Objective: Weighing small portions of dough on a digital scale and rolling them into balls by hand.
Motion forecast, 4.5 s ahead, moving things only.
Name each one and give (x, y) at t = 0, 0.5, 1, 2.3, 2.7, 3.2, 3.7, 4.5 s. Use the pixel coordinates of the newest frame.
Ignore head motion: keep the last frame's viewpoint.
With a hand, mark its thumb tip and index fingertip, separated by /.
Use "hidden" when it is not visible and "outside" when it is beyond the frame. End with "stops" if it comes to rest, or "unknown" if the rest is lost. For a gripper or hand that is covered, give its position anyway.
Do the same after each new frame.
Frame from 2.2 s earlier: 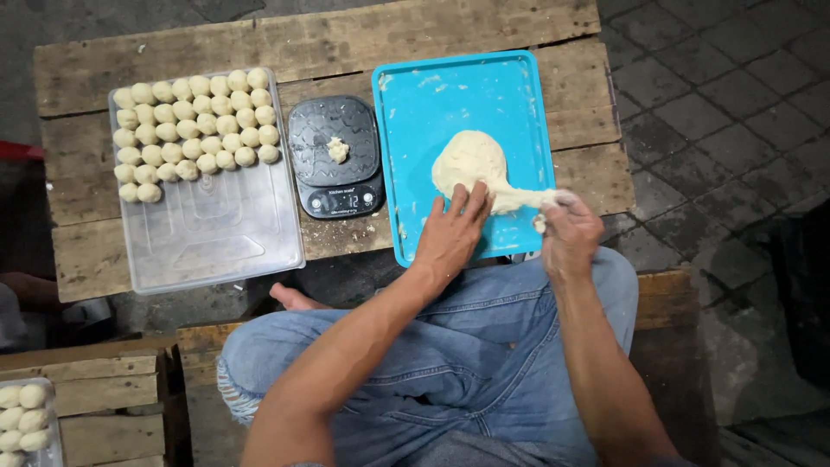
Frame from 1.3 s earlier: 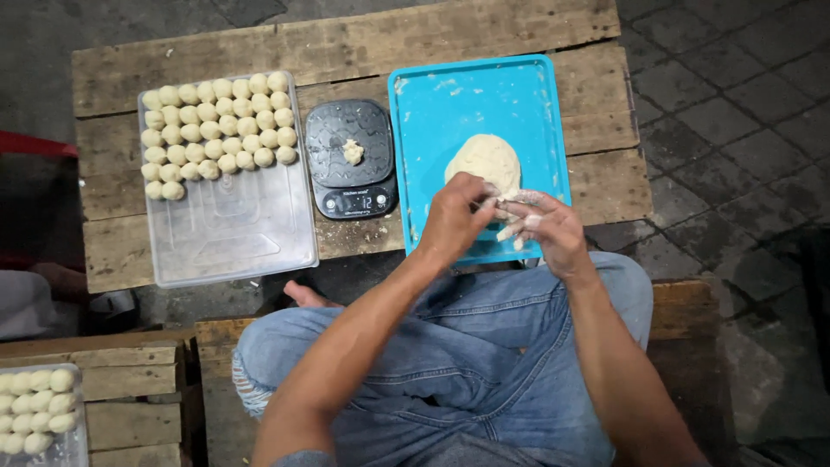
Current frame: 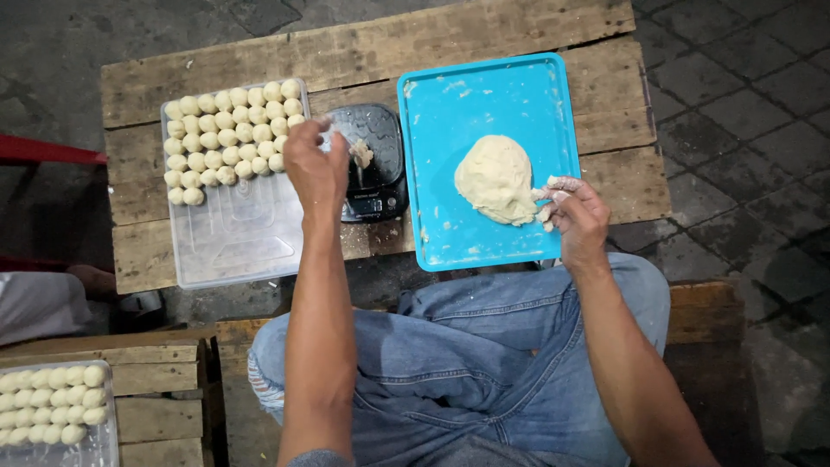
small dough ball: (362, 154) (362, 154) (362, 154) (503, 216) hidden hidden hidden hidden
left hand: (338, 134)/(332, 126) (283, 106)/(303, 113) (358, 167)/(344, 131) (508, 232)/(510, 211) (469, 189)/(492, 182) (460, 200)/(481, 170) (451, 195)/(455, 187) (430, 169)/(478, 157)
right hand: (559, 192)/(555, 184) (557, 187)/(556, 185) (551, 186)/(554, 188) (532, 175)/(502, 167) (467, 192)/(496, 142) (427, 242)/(427, 184) (447, 199)/(494, 180) (442, 218)/(443, 153)

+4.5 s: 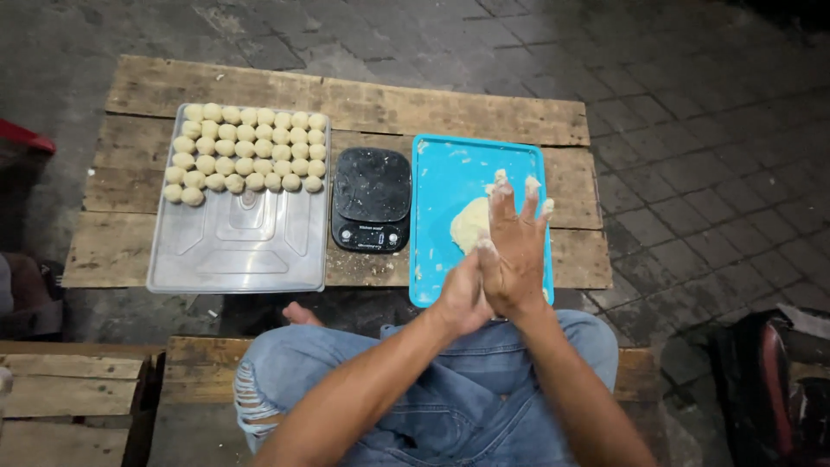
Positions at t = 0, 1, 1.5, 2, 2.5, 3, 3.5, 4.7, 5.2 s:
left hand: (461, 212)/(499, 211) (483, 235)/(499, 236) (328, 180)/(322, 163) (197, 205)/(190, 192) (202, 219)/(204, 213) (220, 197)/(213, 194) (494, 271)/(508, 251) (483, 271)/(503, 246) (502, 245)/(510, 219)
right hand: (474, 251)/(486, 199) (462, 263)/(466, 210) (563, 253)/(557, 242) (559, 242)/(542, 245) (546, 242)/(543, 254) (540, 261)/(537, 249) (504, 278)/(512, 255) (538, 278)/(545, 264) (519, 285)/(529, 269)

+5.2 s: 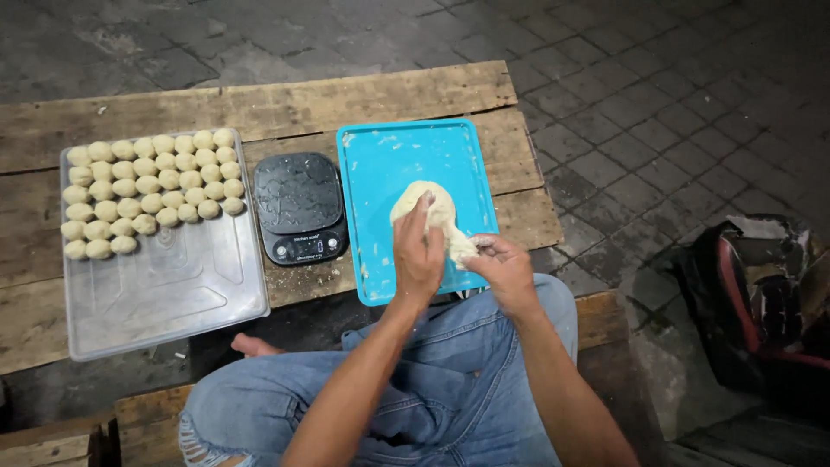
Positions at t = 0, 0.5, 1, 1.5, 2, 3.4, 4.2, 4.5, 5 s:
small dough ball: (462, 248) (442, 246) (418, 255) (453, 289) (430, 242) (423, 254) (409, 222) hidden hidden
left hand: (433, 226)/(436, 198) (428, 226)/(442, 227) (408, 220)/(423, 231) (457, 261)/(457, 279) (435, 241)/(433, 237) (419, 244)/(425, 237) (397, 215)/(397, 200) (414, 231)/(430, 217) (358, 237)/(366, 204)
right hand: (464, 261)/(470, 242) (436, 261)/(434, 246) (413, 261)/(432, 236) (456, 280)/(463, 279) (454, 240)/(450, 241) (425, 249)/(436, 211) (420, 234)/(445, 194) (397, 213)/(394, 176) (375, 252)/(363, 205)

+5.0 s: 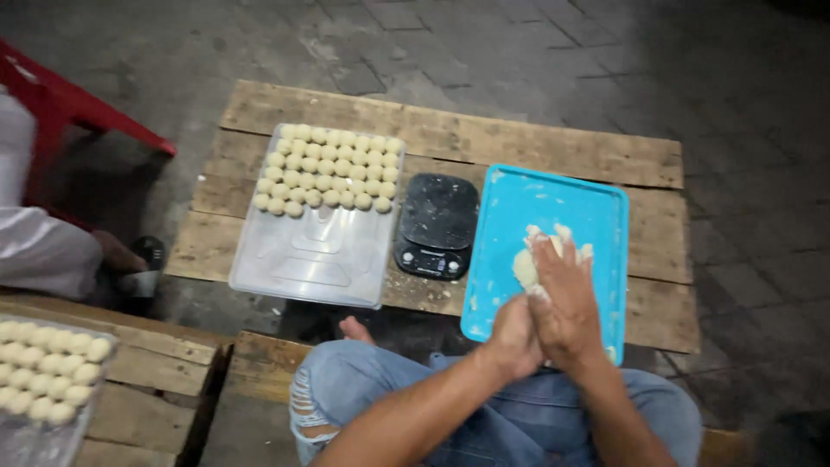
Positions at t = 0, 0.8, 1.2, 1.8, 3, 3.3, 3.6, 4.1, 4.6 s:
small dough ball: hidden (470, 225) (454, 218) stops
left hand: (513, 281)/(525, 252) (482, 232)/(477, 209) (477, 210)/(458, 199) (560, 335)/(546, 342) (548, 342)/(546, 337) (544, 348)/(544, 343) (545, 343)/(540, 334) (575, 316)/(575, 304) (495, 223)/(489, 222)
right hand: (530, 302)/(532, 254) (612, 308)/(610, 295) (615, 301)/(613, 292) (601, 301)/(596, 301) (573, 314)/(583, 306) (591, 323)/(601, 313) (611, 325)/(623, 316) (597, 321)/(581, 314) (625, 311)/(614, 307)

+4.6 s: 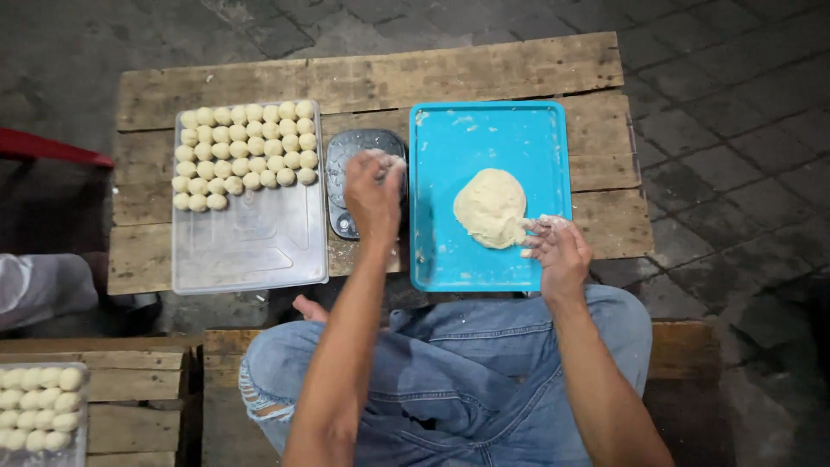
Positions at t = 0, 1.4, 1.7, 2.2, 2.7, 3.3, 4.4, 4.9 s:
small dough ball: (370, 171) (370, 171) (370, 171) (383, 167) (510, 244) hidden hidden hidden
left hand: (400, 168)/(393, 169) (424, 225)/(425, 225) (370, 176)/(342, 162) (392, 177)/(381, 171) (502, 231)/(491, 204) (478, 212)/(500, 203) (444, 182)/(488, 170) (449, 201)/(485, 187)
right hand: (558, 224)/(548, 223) (486, 245)/(494, 259) (486, 243)/(494, 259) (497, 246)/(496, 248) (521, 209)/(504, 197) (479, 225)/(471, 188) (428, 265)/(420, 214) (423, 250)/(418, 197)

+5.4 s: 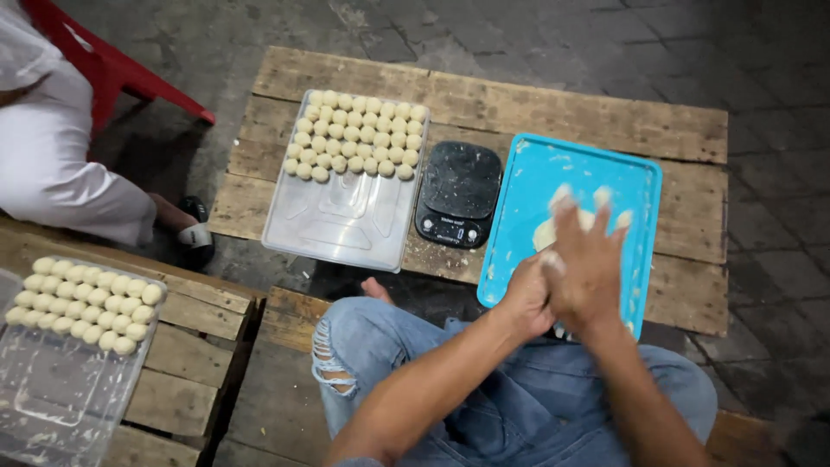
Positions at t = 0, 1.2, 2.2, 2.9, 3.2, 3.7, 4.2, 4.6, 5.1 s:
small dough ball: hidden (342, 171) (370, 173) stops
small torn piece of dough: hidden hidden hidden (625, 280) (664, 291) (606, 271) (564, 259) (552, 260) (556, 264)
left hand: (546, 255)/(559, 237) (338, 182)/(326, 162) (567, 317)/(556, 280) (572, 313)/(550, 280) (566, 316)/(547, 281) (599, 283)/(599, 267) (566, 264)/(550, 246) (557, 258)/(545, 246) (568, 270)/(552, 252)
right hand: (546, 254)/(555, 198) (634, 263)/(630, 252) (573, 282)/(603, 261) (620, 282)/(634, 271) (660, 292)/(674, 278) (635, 276)/(606, 265) (597, 290)/(607, 248) (596, 290)/(619, 246) (632, 285)/(655, 247)

